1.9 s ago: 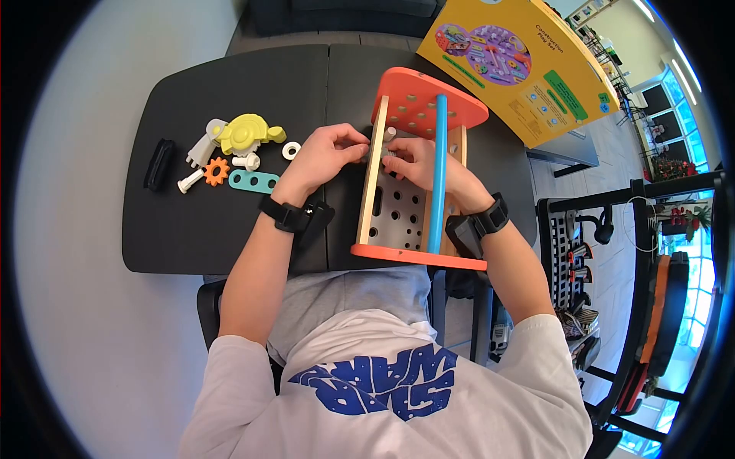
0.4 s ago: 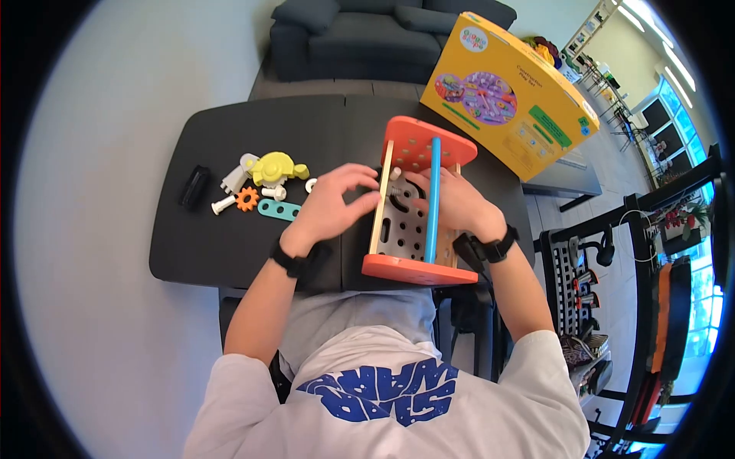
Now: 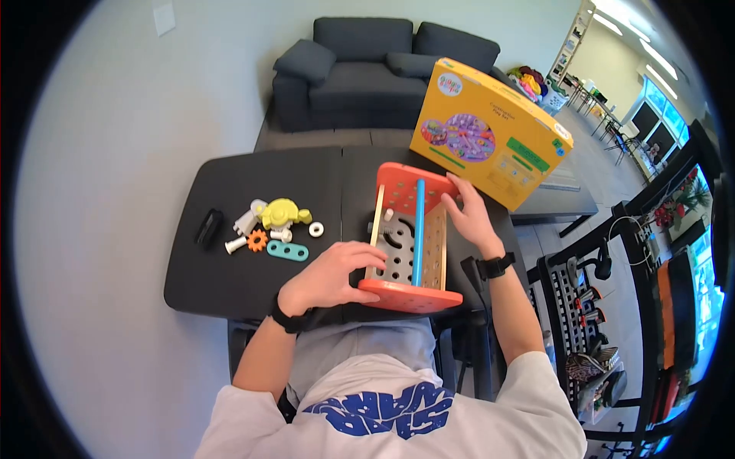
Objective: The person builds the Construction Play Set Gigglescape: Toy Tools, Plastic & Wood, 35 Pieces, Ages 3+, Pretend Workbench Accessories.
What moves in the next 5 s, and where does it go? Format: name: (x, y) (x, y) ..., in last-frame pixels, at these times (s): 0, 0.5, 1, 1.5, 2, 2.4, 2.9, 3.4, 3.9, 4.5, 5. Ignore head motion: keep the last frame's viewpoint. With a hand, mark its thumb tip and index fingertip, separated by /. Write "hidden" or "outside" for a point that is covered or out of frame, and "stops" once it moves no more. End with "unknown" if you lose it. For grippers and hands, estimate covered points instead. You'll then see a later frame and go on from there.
wooden toy workbench with red ends: (410, 241) (398, 242) (396, 237) (402, 225) (399, 220) (399, 223) (400, 221) stops
gray toy bolt: (370, 227) (386, 215) (402, 202) (419, 188) (422, 233) (421, 250) (427, 247) stops
left hand: (374, 298)/(383, 265) (329, 242)/(325, 226) (326, 227)/(331, 231) (315, 207)/(329, 197) (320, 214)/(331, 203) (332, 227)/(331, 218) (302, 219)/(299, 216) (269, 236)/(262, 231) (241, 239)/(242, 233) (238, 253)/(234, 245) (241, 238)/(233, 239)
right hand: (446, 193)/(450, 174) (467, 209)/(450, 214) (458, 207)/(437, 213) (468, 205)/(450, 193) (468, 244)/(465, 194) (459, 256)/(465, 200) (456, 256)/(466, 203) (448, 233)/(452, 206) (358, 281)/(346, 273) (273, 265)/(278, 245) (260, 244)/(262, 232)

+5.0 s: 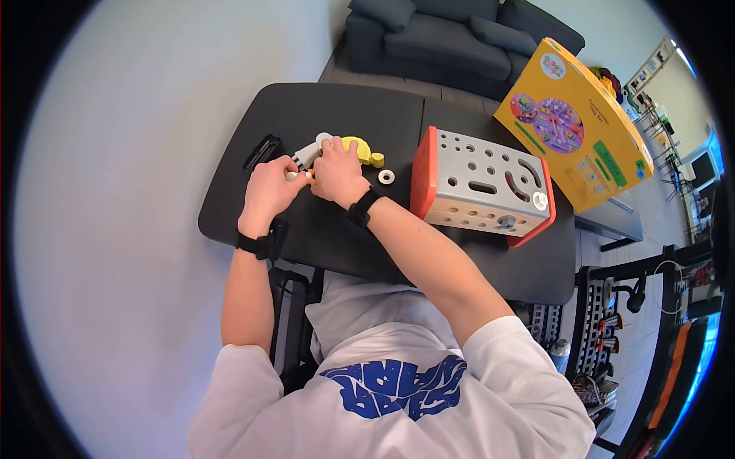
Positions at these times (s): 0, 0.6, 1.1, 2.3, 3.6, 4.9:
orange toy gear: (310, 177) (309, 181) (335, 193) (447, 239) (474, 223) (474, 223)
long white toy bolt: (295, 176) (296, 171) (325, 168) (458, 224) (479, 233) (479, 233)
yellow and gray toy saw: (347, 149) (347, 149) (347, 149) (347, 149) (347, 149) (425, 104)
left hand: (302, 172)/(291, 171) (309, 165)/(299, 167) (341, 166)/(332, 158) (447, 244)/(447, 225) (444, 161)/(442, 145) (417, 108)/(419, 84)
right hand: (320, 181)/(324, 168) (316, 185)/(321, 167) (341, 191)/(348, 173) (447, 250)/(457, 228) (507, 224)/(507, 213) (494, 213)/(498, 198)

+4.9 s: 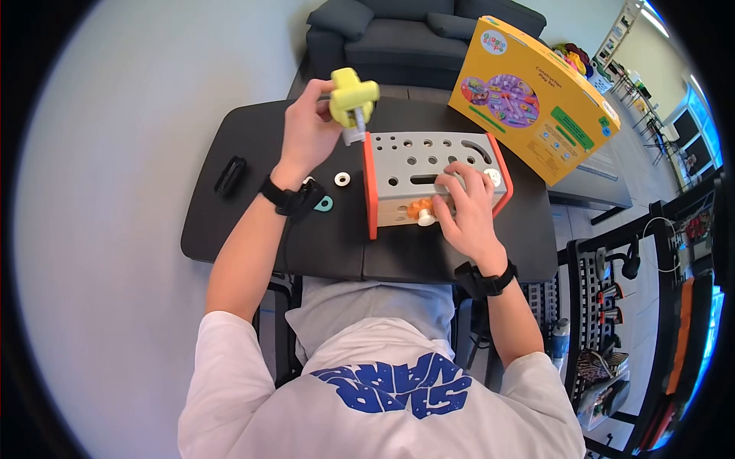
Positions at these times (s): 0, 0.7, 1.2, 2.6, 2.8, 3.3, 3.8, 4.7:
orange toy gear: (420, 209) (420, 209) (420, 209) (420, 209) (423, 208) (427, 208) (427, 208) (426, 184)
long white toy bolt: (425, 217) (425, 217) (425, 217) (425, 217) (427, 217) (431, 216) (431, 215) (435, 185)
yellow and gray toy saw: (350, 103) (410, 128) (403, 126) (409, 128) (414, 129) (421, 130) (420, 129) (387, 90)
left hand: (346, 109)/(343, 86) (401, 119)/(401, 92) (402, 124)/(397, 93) (304, 183)/(304, 175) (298, 180)/(301, 172) (337, 158)/(338, 154) (342, 157)/(343, 155) (359, 153)/(360, 153)
right hand: (439, 195)/(441, 180) (437, 195)/(441, 179) (438, 196)/(440, 179) (438, 198)/(440, 178) (442, 197)/(442, 176) (446, 196)/(445, 176) (445, 195)/(446, 175) (448, 203)/(410, 153)

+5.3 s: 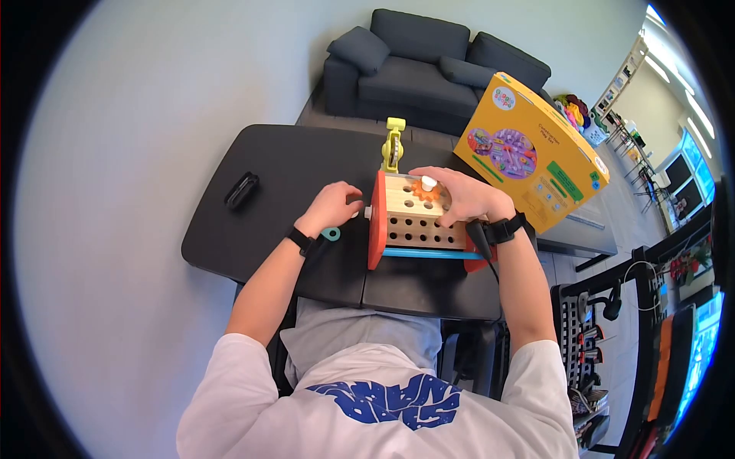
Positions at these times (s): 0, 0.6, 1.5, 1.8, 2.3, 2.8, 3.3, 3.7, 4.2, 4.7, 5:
short white toy bolt: (367, 212) (367, 225) hidden hidden hidden (368, 227) stops
white ring nut: (355, 213) (354, 212) (402, 201) (404, 209) (409, 220) (400, 238) (389, 227) stops
left hand: (360, 203)/(358, 189) (347, 211)/(349, 205) (400, 198)/(396, 193) (402, 205)/(400, 200) (399, 208)/(393, 199) (367, 212)/(364, 208) (365, 216)/(365, 218) stops
right hand: (445, 220)/(414, 171) (430, 232)/(413, 171) (417, 206)/(404, 190) (413, 214)/(407, 198) (414, 227)/(415, 213) (405, 240)/(403, 233) (396, 226)/(393, 220) stops

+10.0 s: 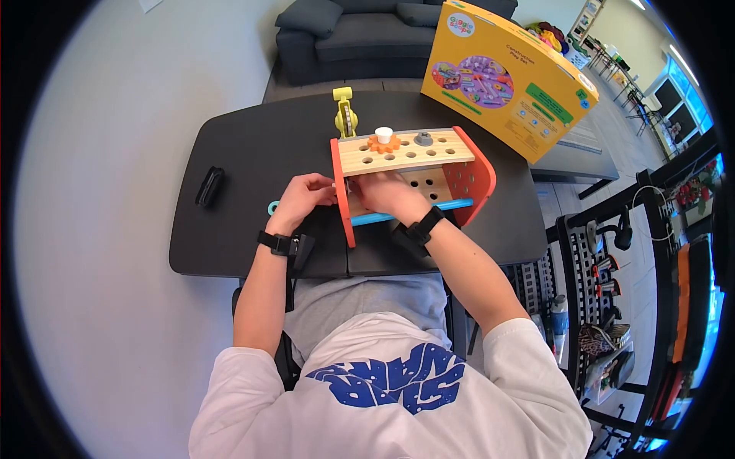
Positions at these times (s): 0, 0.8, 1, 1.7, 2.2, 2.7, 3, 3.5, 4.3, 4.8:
yellow and gray toy saw: (345, 114) (345, 114) (345, 114) (345, 114) (345, 114) (345, 114) (345, 114) (344, 114) (346, 113) (340, 81)
short white toy bolt: (335, 189) (334, 188) (335, 190) (334, 187) (334, 188) (334, 187) (336, 190) (336, 190) (350, 187) hidden
left hand: (334, 186)/(337, 182) (331, 185)/(333, 176) (332, 186)/(335, 181) (333, 190)/(332, 182) (335, 183)/(337, 181) (334, 185)/(334, 182) (329, 167)/(333, 170) (331, 146)/(333, 145) (338, 144)/(333, 139) (335, 150)/(322, 130)
right hand: (356, 183)/(354, 177) (352, 182)/(352, 178) (353, 194)/(353, 180) (356, 189)/(351, 177) (354, 184)/(350, 176) (358, 185)/(356, 175) (364, 198)/(357, 190) (485, 138)/(474, 133) (475, 144)/(462, 132) (484, 157)/(485, 121)

